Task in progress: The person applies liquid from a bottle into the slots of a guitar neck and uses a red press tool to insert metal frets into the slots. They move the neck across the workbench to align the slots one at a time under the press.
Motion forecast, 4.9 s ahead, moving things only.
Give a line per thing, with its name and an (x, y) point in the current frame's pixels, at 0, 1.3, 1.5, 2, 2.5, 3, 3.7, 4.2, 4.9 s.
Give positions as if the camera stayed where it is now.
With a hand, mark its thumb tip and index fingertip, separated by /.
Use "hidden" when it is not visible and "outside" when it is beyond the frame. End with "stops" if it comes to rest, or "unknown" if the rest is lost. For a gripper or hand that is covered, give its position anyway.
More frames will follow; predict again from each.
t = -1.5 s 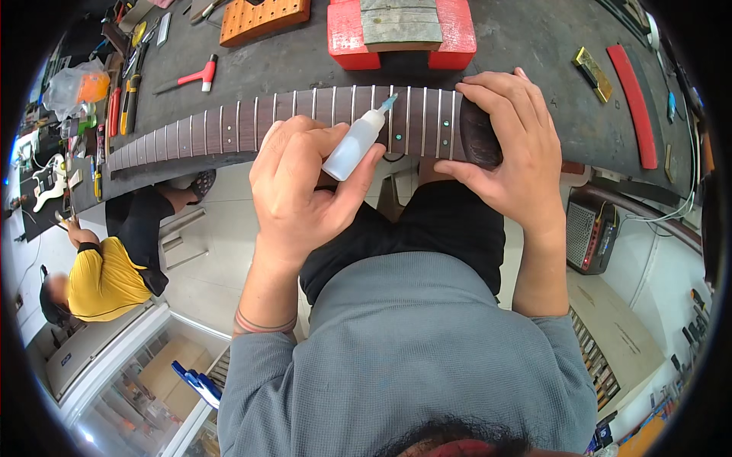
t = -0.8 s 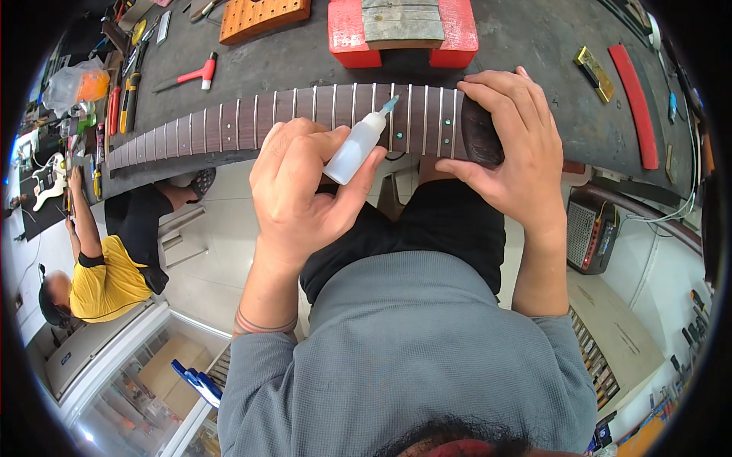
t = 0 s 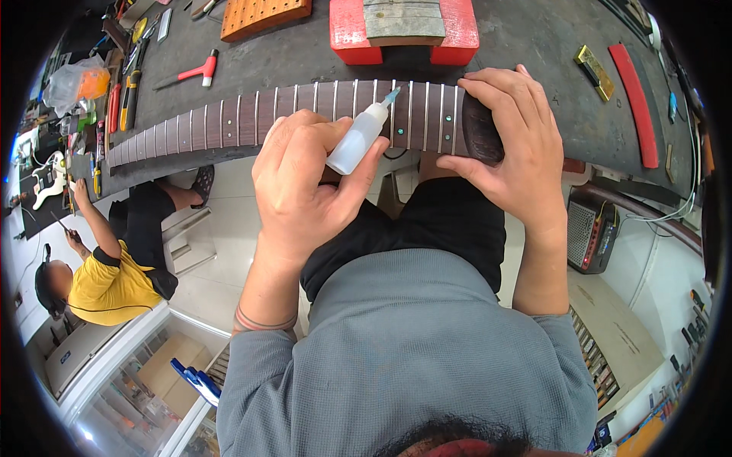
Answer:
small translucent glue bottle: (359, 137) (359, 172) (360, 179) (361, 191) (355, 202) (162, 32) (179, 33) stops
dark wooden guitar neck: (294, 105) (295, 111) (295, 112) (295, 111) (293, 111) (278, 110) (258, 116) (256, 114) (260, 32)
left hand: (377, 141)/(346, 132) (377, 179)/(347, 168) (377, 185)/(347, 175) (375, 195)/(345, 186) (366, 203)/(337, 193) (165, 40)/(164, 23) (180, 48)/(170, 41) (220, 143)/(265, 90) (208, 73)/(271, 10)

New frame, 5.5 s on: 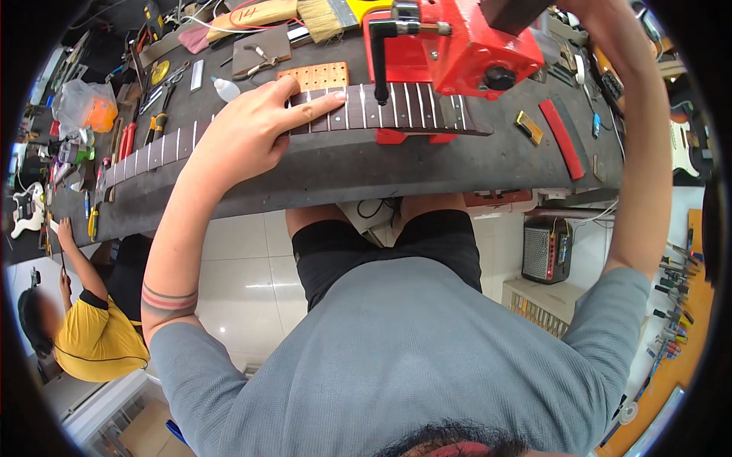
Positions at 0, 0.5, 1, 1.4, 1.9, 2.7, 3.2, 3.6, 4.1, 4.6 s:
dark wooden guitar neck: (307, 115) (300, 121) (297, 122) (302, 122) (302, 125) (303, 123) (306, 125) (307, 126) (308, 138) (310, 143)
press lever with brown leather grip: (635, 105) (677, 154) (597, 220) (585, 222) (568, 215) (553, 208) (549, 200) (543, 198) stops
left hand: (275, 131)/(343, 98) (279, 133)/(345, 102) (276, 136)/(341, 103) (280, 135)/(344, 104) (280, 138)/(344, 107) (280, 134)/(344, 104) (280, 136)/(344, 105) (280, 138)/(343, 107) (281, 146)/(339, 114) (357, 162)/(358, 80)

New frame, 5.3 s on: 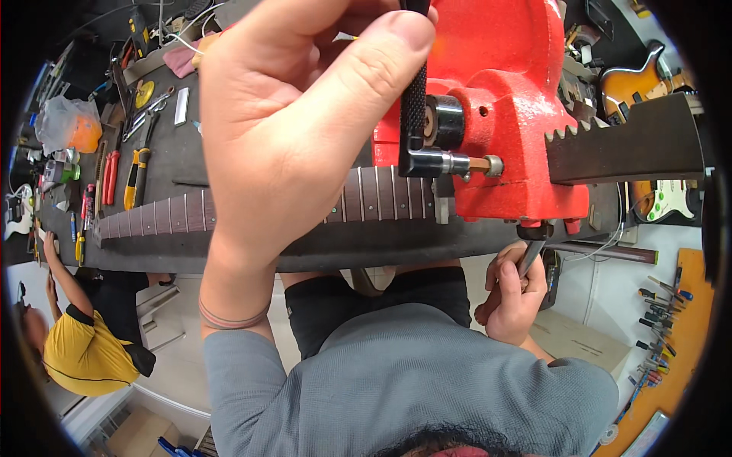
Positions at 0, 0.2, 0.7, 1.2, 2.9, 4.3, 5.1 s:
dark wooden guitar neck: (309, 199) (309, 199) (309, 199) (309, 199) (273, 171) (263, 168) (269, 166)
black ratchet wrench: (414, 86) (422, 85) (415, 148) (407, 202) (401, 270) stops
left hand: (390, 50)/outside (393, 34)/outside (431, 306)/(512, 20) (410, 419)/(431, 356) (356, 196)/(354, 203) (289, 200)/(256, 150) (272, 198)/(265, 146)
right hand: (506, 258)/(501, 264) (504, 259)/(501, 264) (500, 259)/(494, 258) (503, 262)/(495, 257) (474, 155)/(460, 138) (462, 188)/(468, 135) (462, 187)/(470, 136)

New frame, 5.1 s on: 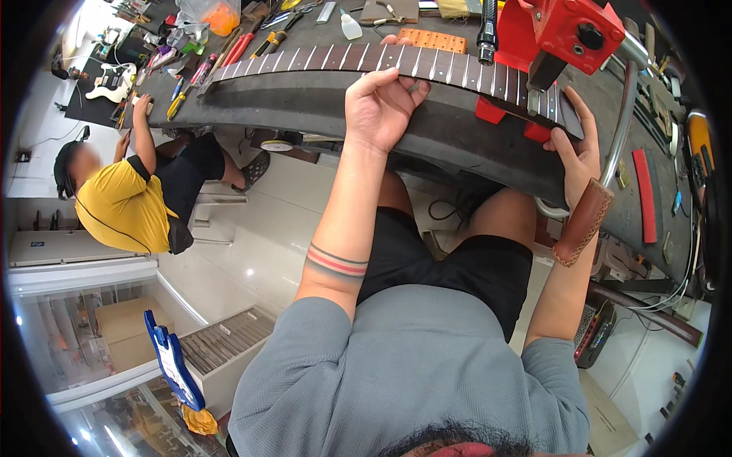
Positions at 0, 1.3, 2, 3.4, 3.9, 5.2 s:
left hand: (389, 70)/(395, 38) (390, 68)/(411, 40) (389, 68)/(410, 40) (400, 62)/(406, 59) (398, 62)/(409, 44) (406, 66)/(413, 64)
right hand: (555, 125)/(566, 89) (554, 127)/(565, 90) (553, 125)/(565, 90) (557, 126)/(560, 95) (558, 123)/(561, 93) (560, 127)/(564, 109)

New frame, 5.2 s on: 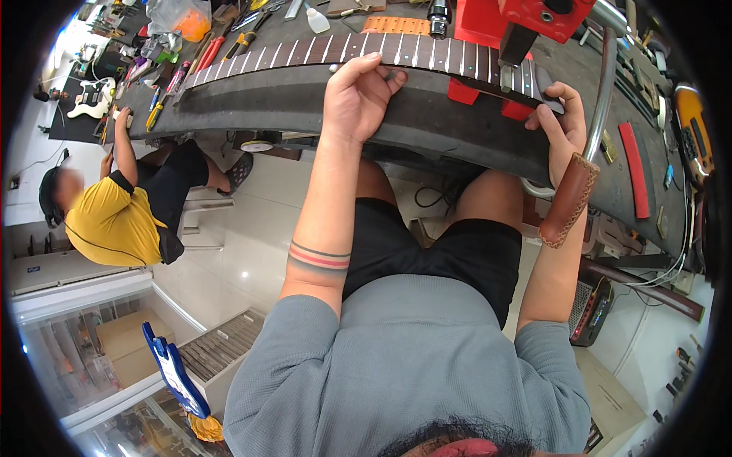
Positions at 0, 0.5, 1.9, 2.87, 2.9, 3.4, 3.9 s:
left hand: (372, 54)/(380, 51) (368, 53)/(378, 52) (357, 55)/(378, 32) (363, 51)/(379, 50) stops
right hand: (540, 104)/(543, 85) (548, 89)/(541, 66) (534, 98)/(542, 73) (540, 102)/(554, 93) (540, 102)/(554, 93) (535, 100)/(548, 79) (532, 111)/(542, 69)

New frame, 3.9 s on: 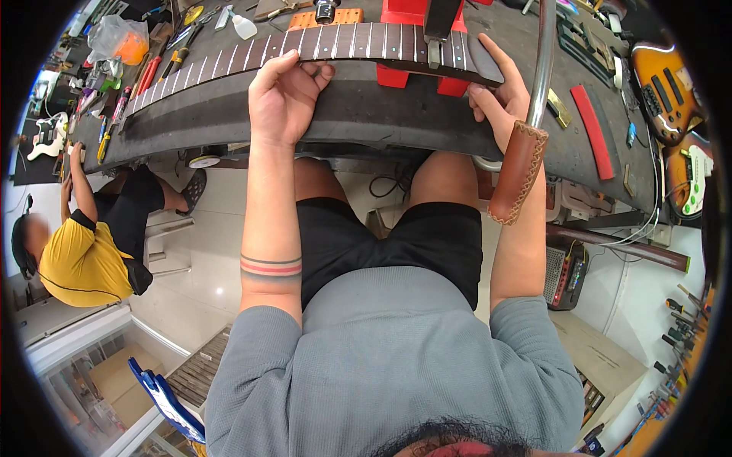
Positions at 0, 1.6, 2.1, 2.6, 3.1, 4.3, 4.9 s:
left hand: (286, 52)/(301, 48) (288, 51)/(303, 46) (353, 67)/(349, 45) (391, 90)/(391, 62) (381, 131)/(375, 79) (275, 77)/(263, 59) (273, 82)/(249, 55)
right hand: (471, 85)/(480, 41) (475, 81)/(486, 46) (477, 79)/(484, 51) (480, 79)/(487, 50) (476, 77)/(485, 49) (489, 86)/(482, 48) (488, 86)/(480, 49)

